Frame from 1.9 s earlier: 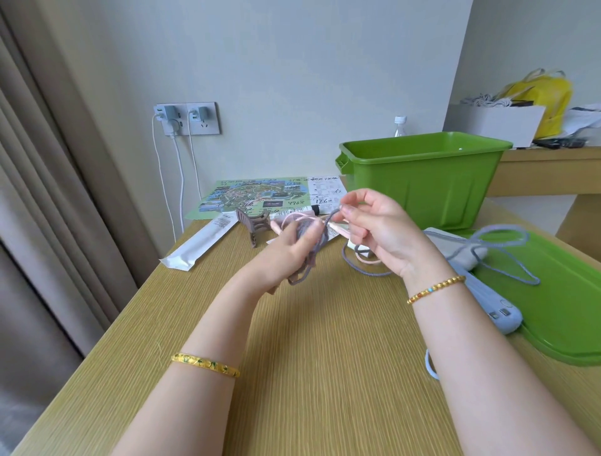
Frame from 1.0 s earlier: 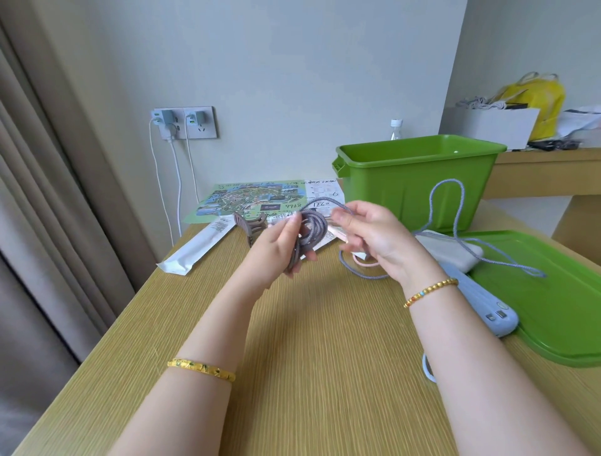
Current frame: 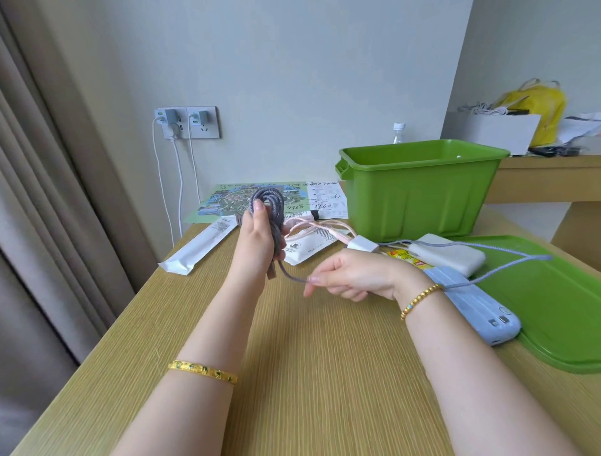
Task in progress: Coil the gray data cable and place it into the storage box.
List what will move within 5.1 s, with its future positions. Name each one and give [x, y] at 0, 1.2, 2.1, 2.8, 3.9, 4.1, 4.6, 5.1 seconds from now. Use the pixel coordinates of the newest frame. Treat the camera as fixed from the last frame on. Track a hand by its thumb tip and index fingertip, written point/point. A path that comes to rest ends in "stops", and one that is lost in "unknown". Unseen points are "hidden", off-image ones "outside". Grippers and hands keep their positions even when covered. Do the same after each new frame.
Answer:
gray braided data cable: [271, 222] [307, 234] [287, 226] [286, 237] [294, 240] [328, 266] [267, 225] [275, 228]
left hand: [257, 199]/[276, 216] [307, 224]/[311, 244] [274, 210]/[306, 219] [291, 222]/[287, 233] [288, 226]/[292, 242] [327, 246]/[331, 284] [253, 207]/[280, 209] [251, 200]/[269, 215]
right hand: [305, 277]/[304, 296] [344, 202]/[351, 224] [304, 243]/[311, 271] [333, 236]/[321, 234] [378, 191]/[365, 208] [397, 193]/[382, 209] [334, 236]/[335, 261] [308, 274]/[308, 296]

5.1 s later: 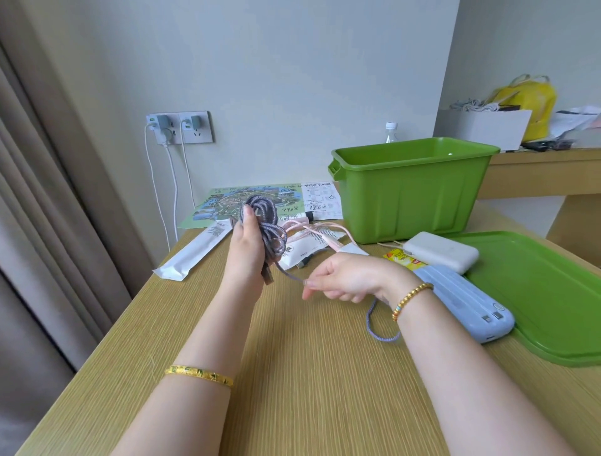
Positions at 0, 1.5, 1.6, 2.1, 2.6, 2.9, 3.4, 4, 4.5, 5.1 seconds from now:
gray braided data cable: [268, 231] [296, 246] [297, 247] [297, 251] [309, 273] [268, 226] [281, 244] [305, 261] [311, 259] [297, 242]
left hand: [243, 203]/[262, 218] [286, 230]/[291, 247] [289, 233]/[292, 249] [291, 237]/[295, 252] [315, 256]/[316, 270] [257, 207]/[267, 224] [278, 223]/[280, 244] [306, 241]/[311, 263] [306, 251]/[312, 257] [293, 226]/[302, 242]
right hand: [302, 276]/[302, 298] [367, 229]/[353, 232] [367, 223]/[355, 224] [353, 210]/[337, 193] [352, 206]/[333, 193] [341, 181]/[328, 182] [342, 221]/[343, 221] [308, 244]/[303, 233] [309, 243]/[309, 241] [333, 228]/[341, 245]

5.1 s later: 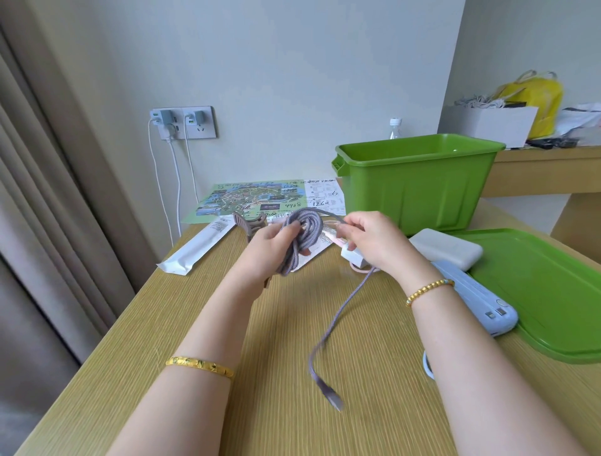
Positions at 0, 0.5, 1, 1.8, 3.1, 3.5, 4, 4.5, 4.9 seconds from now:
gray braided data cable: [300, 237] [272, 223] [280, 235] [322, 244] [332, 279] [314, 228] [279, 228] [275, 230] [300, 232]
left hand: [297, 221]/[306, 237] [258, 209]/[280, 216] [280, 219]/[274, 227] [329, 241]/[330, 253] [342, 284]/[338, 274] [309, 225]/[316, 218] [273, 225]/[281, 228] [263, 225]/[275, 236] [289, 229]/[291, 231]
right hand: [336, 224]/[344, 240] [302, 269]/[305, 280] [320, 223]/[323, 241] [330, 214]/[325, 229] [322, 217]/[320, 228] [344, 211]/[341, 205] [311, 227]/[302, 228] [301, 231]/[292, 233] [304, 230]/[308, 253]

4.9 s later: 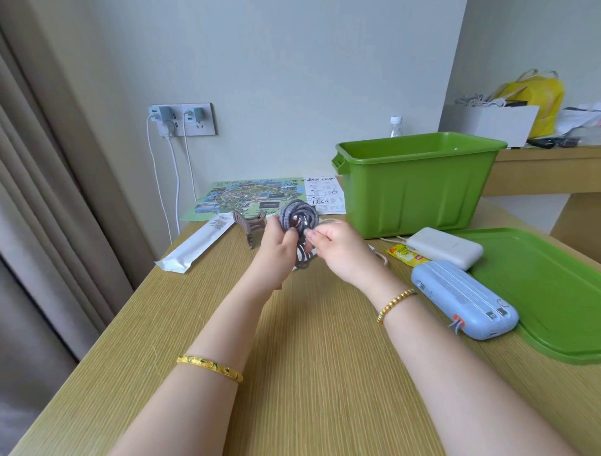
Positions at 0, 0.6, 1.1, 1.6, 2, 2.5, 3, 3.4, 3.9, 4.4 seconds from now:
gray braided data cable: [300, 230] [314, 232] [313, 234] [315, 232] [312, 235] [314, 239] [313, 242] [324, 241] [310, 241] [298, 236]
left hand: [289, 227]/[291, 230] [308, 232]/[315, 212] [308, 236]/[316, 217] [306, 232]/[311, 212] [304, 231]/[310, 208] [308, 235]/[315, 214] [313, 234]/[314, 220] [342, 244]/[328, 221] [324, 233]/[310, 224] [297, 219]/[304, 223]
right hand: [304, 228]/[308, 252] [316, 226]/[323, 241] [311, 224]/[320, 246] [317, 214]/[336, 201] [313, 226]/[311, 221] [314, 227]/[311, 230] [315, 225]/[316, 233] [323, 231]/[318, 232] [324, 229]/[317, 227] [320, 231]/[306, 218]

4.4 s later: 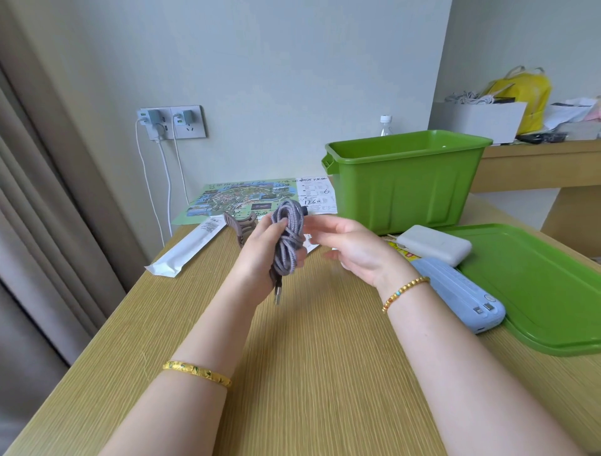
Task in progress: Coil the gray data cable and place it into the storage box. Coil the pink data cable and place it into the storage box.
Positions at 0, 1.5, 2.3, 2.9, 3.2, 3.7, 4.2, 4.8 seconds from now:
gray braided data cable: [287, 237] [302, 248] [311, 241] [348, 129] [382, 126] hidden hidden hidden
pink data cable with white charger: [329, 233] [329, 233] [329, 233] [329, 233] [329, 233] [329, 233] [329, 233] [306, 229]
left hand: [286, 220]/[292, 223] [309, 233]/[313, 234] [314, 233]/[317, 225] [330, 158]/[337, 156] [316, 196]/[322, 192] [301, 225]/[306, 220] [288, 263]/[288, 250] [261, 258]/[276, 251]
right hand: [309, 232]/[295, 219] [306, 218]/[301, 218] [324, 210]/[317, 211] [344, 155]/[353, 131] [404, 135]/[397, 119] [380, 139]/[367, 135] [322, 242]/[333, 225] [335, 250]/[345, 233]

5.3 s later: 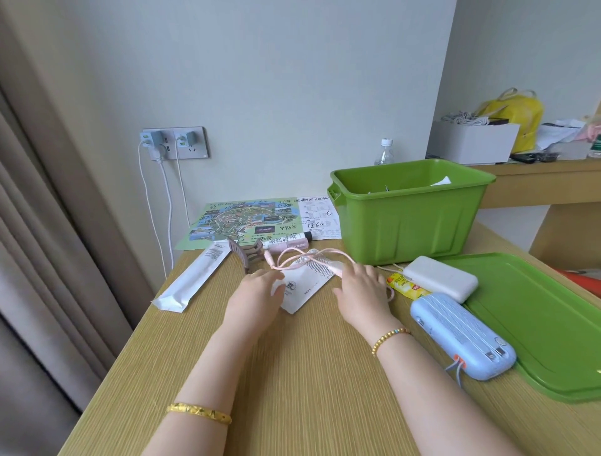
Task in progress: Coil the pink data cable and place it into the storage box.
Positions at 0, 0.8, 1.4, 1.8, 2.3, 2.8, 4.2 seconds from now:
pink data cable with white charger: [310, 260] [306, 254] [296, 264] [325, 280] [317, 288] [317, 276] [318, 301]
left hand: [281, 281]/[282, 271] [306, 263]/[298, 233] [248, 236]/[250, 240] [297, 264]/[300, 270] [275, 256]/[278, 253] [281, 265]/[276, 264] [288, 270]/[275, 284]
right hand: [339, 282]/[345, 267] [317, 262]/[308, 271] [360, 243]/[350, 248] [363, 264]/[347, 255] [308, 294]/[304, 290] [329, 277]/[318, 286] [343, 248]/[339, 254]

